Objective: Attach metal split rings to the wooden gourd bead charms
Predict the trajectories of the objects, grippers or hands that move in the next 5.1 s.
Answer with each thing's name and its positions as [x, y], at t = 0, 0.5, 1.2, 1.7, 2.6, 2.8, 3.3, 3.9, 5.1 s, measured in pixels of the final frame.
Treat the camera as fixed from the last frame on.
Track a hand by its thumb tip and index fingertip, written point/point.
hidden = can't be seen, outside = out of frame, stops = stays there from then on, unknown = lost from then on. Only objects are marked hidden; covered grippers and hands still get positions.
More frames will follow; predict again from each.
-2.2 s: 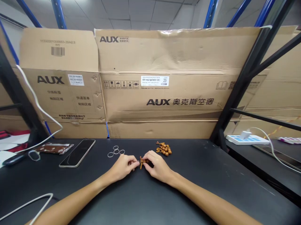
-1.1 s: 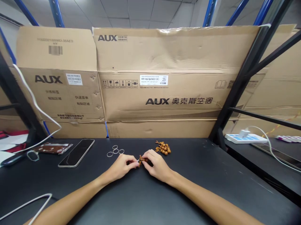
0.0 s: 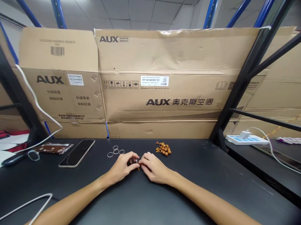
wooden gourd bead charm: [140, 166] [141, 164] [138, 167] [137, 167] [138, 166] [138, 165] [146, 157] [138, 138] [138, 138]
metal split ring: [137, 161] [138, 164] [137, 164] [136, 162] [136, 162] [136, 161] [142, 156] [136, 142] [136, 142]
left hand: [139, 164]/[140, 160] [138, 167]/[141, 162] [135, 161]/[136, 164] [135, 159]/[134, 163] [135, 159]/[134, 163] [136, 159]/[134, 164] [140, 167]/[139, 166] [138, 167]/[140, 155] unknown
right hand: [142, 167]/[139, 167] [143, 163]/[142, 164] [141, 165]/[140, 167] [140, 166]/[139, 167] [141, 165]/[139, 166] [141, 164]/[140, 165] [144, 163]/[145, 164] [142, 165]/[140, 153] unknown

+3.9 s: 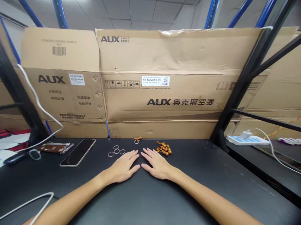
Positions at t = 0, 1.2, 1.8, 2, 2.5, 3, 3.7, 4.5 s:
metal split ring: [122, 151] [122, 151] [122, 151] [122, 151] [122, 151] [127, 154] [134, 157] [134, 160]

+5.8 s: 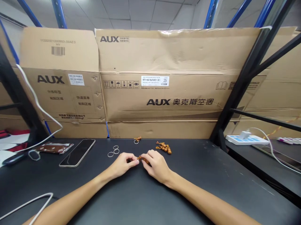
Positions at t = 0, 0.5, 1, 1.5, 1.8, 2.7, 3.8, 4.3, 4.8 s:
wooden gourd bead charm: [144, 159] [142, 161] [142, 162] [144, 161] [145, 163] [141, 162] [145, 162] [144, 161] [143, 165]
left hand: [139, 161]/[138, 166] [139, 160]/[138, 166] [139, 159]/[138, 165] [140, 158]/[138, 164] [140, 158]/[138, 164] [139, 157]/[137, 164] [139, 156]/[137, 160] [139, 158]/[137, 163] [141, 163]/[141, 161]
right hand: [143, 160]/[141, 158] [143, 162]/[140, 161] [143, 164]/[139, 163] [143, 163]/[139, 161] [144, 164]/[140, 162] [143, 164]/[138, 163] [143, 163]/[139, 162] [141, 163]/[140, 162] [141, 161]/[140, 164]

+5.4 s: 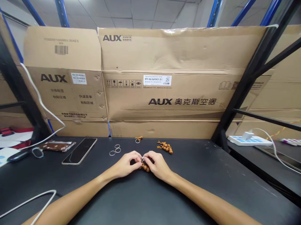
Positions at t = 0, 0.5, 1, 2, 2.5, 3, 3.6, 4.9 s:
wooden gourd bead charm: [146, 167] [146, 168] [144, 169] [145, 167] [145, 166] [144, 166] [140, 163] [136, 144]
metal split ring: [142, 160] [142, 159] [143, 160] [143, 159] [143, 160] [143, 160] [144, 160] [131, 146]
left hand: [143, 164]/[140, 167] [143, 163]/[142, 166] [143, 162]/[141, 166] [142, 161]/[141, 165] [142, 161]/[139, 165] [140, 159]/[139, 164] [136, 158]/[134, 163] [137, 158]/[135, 156]
right hand: [144, 157]/[143, 161] [144, 157]/[145, 163] [145, 158]/[145, 161] [146, 157]/[146, 163] [146, 158]/[148, 161] [145, 158]/[147, 161] [143, 162]/[146, 165] [151, 153]/[153, 148]

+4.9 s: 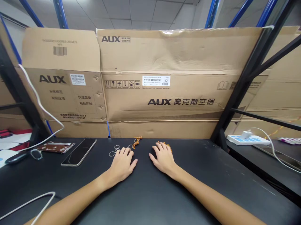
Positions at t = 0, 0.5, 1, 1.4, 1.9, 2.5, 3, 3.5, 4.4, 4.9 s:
wooden gourd bead charm: hidden [149, 150] [145, 156] [146, 158] stops
metal split ring: [117, 151] [128, 153] [139, 156] [137, 159] [136, 159] [137, 158] [139, 157] [140, 158] stops
left hand: [136, 159]/[134, 157] [137, 161]/[138, 155] [137, 161]/[140, 155] [139, 161]/[139, 159] [137, 160]/[139, 157] [138, 160]/[138, 161] [137, 156]/[139, 160] [140, 158]/[141, 162] [140, 157]/[140, 164] [140, 157]/[138, 163]
right hand: [151, 153]/[152, 148] [152, 154]/[147, 153] [148, 159]/[145, 155] [151, 158]/[144, 158] [146, 159]/[147, 159] [146, 160]/[145, 159] [147, 160]/[143, 159] [148, 160]/[144, 161] [144, 159]/[139, 159] [145, 159]/[141, 158]

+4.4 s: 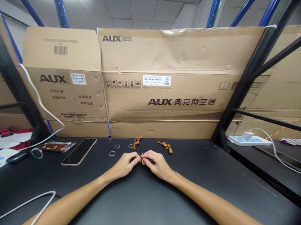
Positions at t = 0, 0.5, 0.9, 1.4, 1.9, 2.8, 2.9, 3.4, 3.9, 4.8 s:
right hand: [144, 159]/[140, 158] [145, 159]/[141, 158] [146, 158]/[142, 157] [146, 157]/[142, 158] [146, 157]/[142, 158] [145, 158]/[145, 162] stops

